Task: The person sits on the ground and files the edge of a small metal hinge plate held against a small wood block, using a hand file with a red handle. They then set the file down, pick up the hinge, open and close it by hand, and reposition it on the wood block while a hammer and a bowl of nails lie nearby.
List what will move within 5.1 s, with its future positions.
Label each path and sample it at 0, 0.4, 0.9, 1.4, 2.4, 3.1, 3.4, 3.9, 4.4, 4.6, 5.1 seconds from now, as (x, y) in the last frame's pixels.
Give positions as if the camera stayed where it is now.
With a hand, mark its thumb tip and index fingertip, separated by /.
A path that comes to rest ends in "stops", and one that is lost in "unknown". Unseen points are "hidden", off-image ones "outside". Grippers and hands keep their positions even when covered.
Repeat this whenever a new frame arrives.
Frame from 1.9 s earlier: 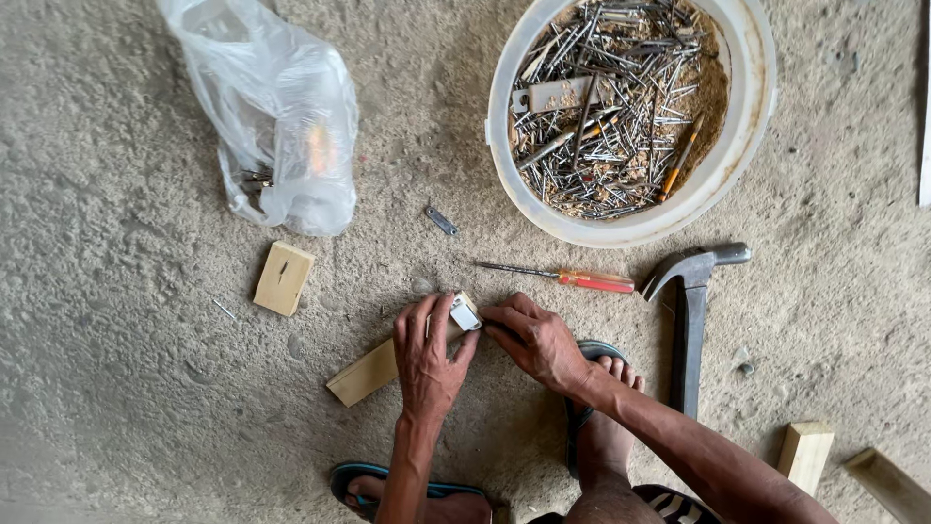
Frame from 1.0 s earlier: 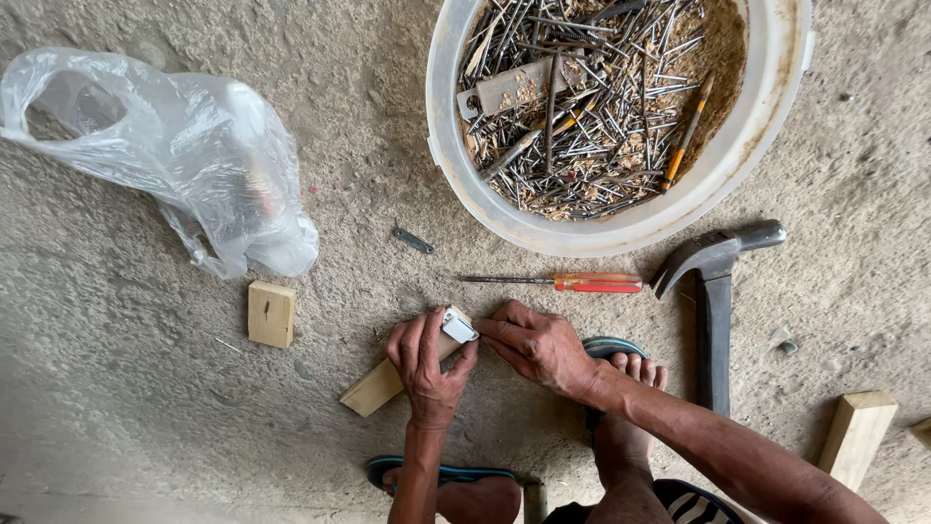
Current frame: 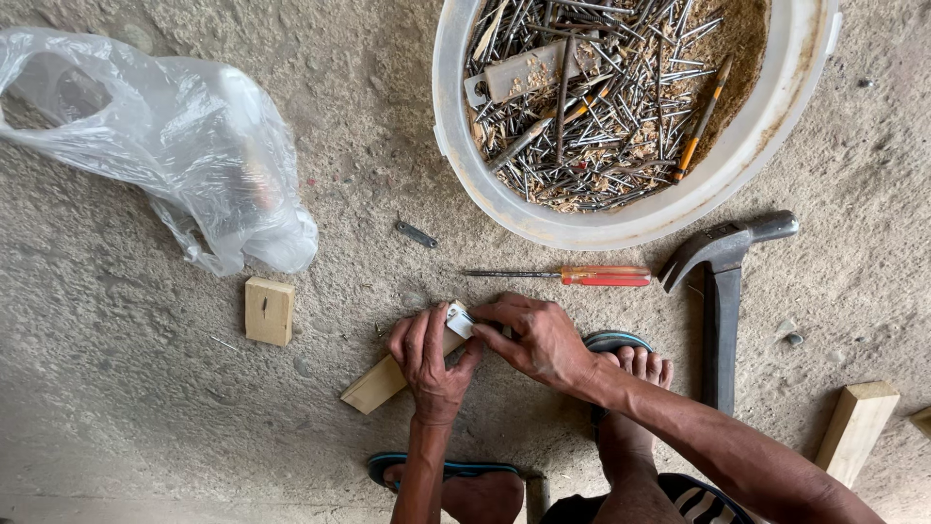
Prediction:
small white hinge plate: (460, 322) (459, 318) (467, 305) (476, 298) (453, 305) (451, 303) (445, 291) (441, 288) (440, 292) (439, 295) (438, 300)
left hand: (476, 331)/(444, 306) (475, 331)/(444, 305) (490, 324)/(448, 292) (499, 312)/(451, 274) (479, 311)/(419, 275) (474, 309)/(418, 276) (437, 320)/(385, 290) (352, 292)/(335, 302) (389, 306)/(381, 293) (411, 301)/(408, 292) (423, 292)/(429, 284)
right hand: (479, 333)/(475, 312) (472, 331)/(478, 317) (472, 318)/(485, 301) (470, 302)/(481, 289) (450, 306)/(465, 295) (447, 305)/(461, 291) (439, 294)/(453, 281) (434, 292)/(450, 277) (435, 296)/(451, 279) (435, 299)/(452, 284) (429, 304)/(450, 289)

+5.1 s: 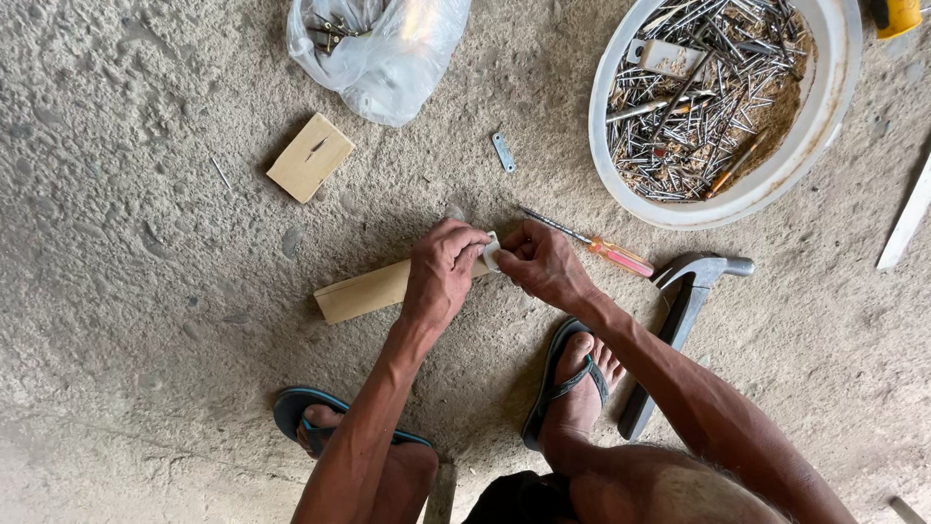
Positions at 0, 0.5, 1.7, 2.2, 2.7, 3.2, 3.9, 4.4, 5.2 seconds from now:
small white hinge plate: (492, 252) (493, 249) (490, 251) (488, 243) (496, 238) (492, 238) hidden hidden (505, 228)
thin hand tool with red handle: (591, 243) (591, 243) (591, 243) (591, 243) (573, 220) (572, 232) hidden hidden hidden
left hand: (485, 239)/(493, 235) (486, 232)/(490, 234) (480, 239)/(487, 223) (505, 242)/(478, 215) (488, 229)/(456, 192) (481, 215)/(451, 190) (507, 238)/(481, 221) (498, 234)/(470, 215) (508, 228)/(472, 200)
right hand: (488, 250)/(500, 249) (492, 248)/(499, 246) (479, 247)/(487, 245) (480, 242)/(490, 238) (515, 231)/(528, 209) (573, 248)/(564, 223) (569, 230)/(561, 212) (573, 231)/(560, 214) (527, 218)/(506, 200)

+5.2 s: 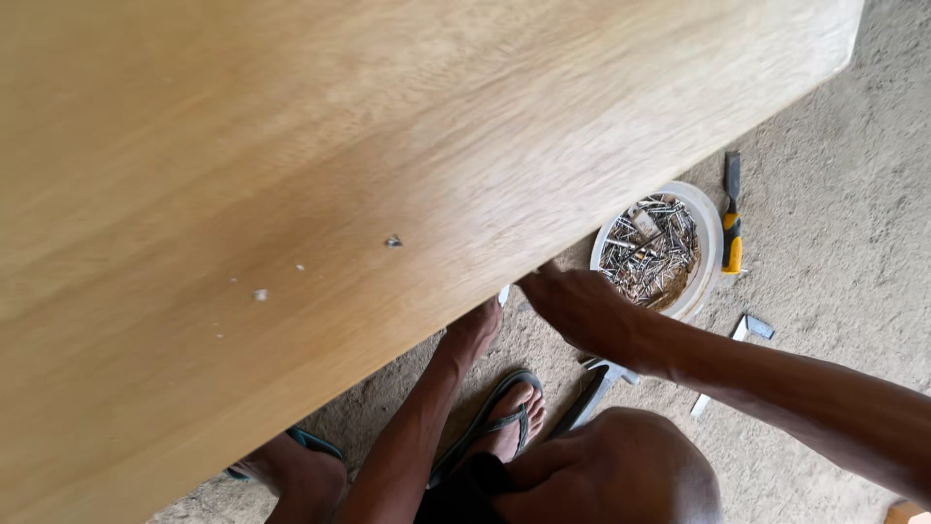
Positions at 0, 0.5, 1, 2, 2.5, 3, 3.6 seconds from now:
left hand: (506, 295)/(488, 265) (482, 298)/(465, 297) (468, 299)/(452, 291) (465, 306)/(452, 286) (466, 308)/(456, 281) (470, 312)/(462, 279) (471, 312)/(463, 271)

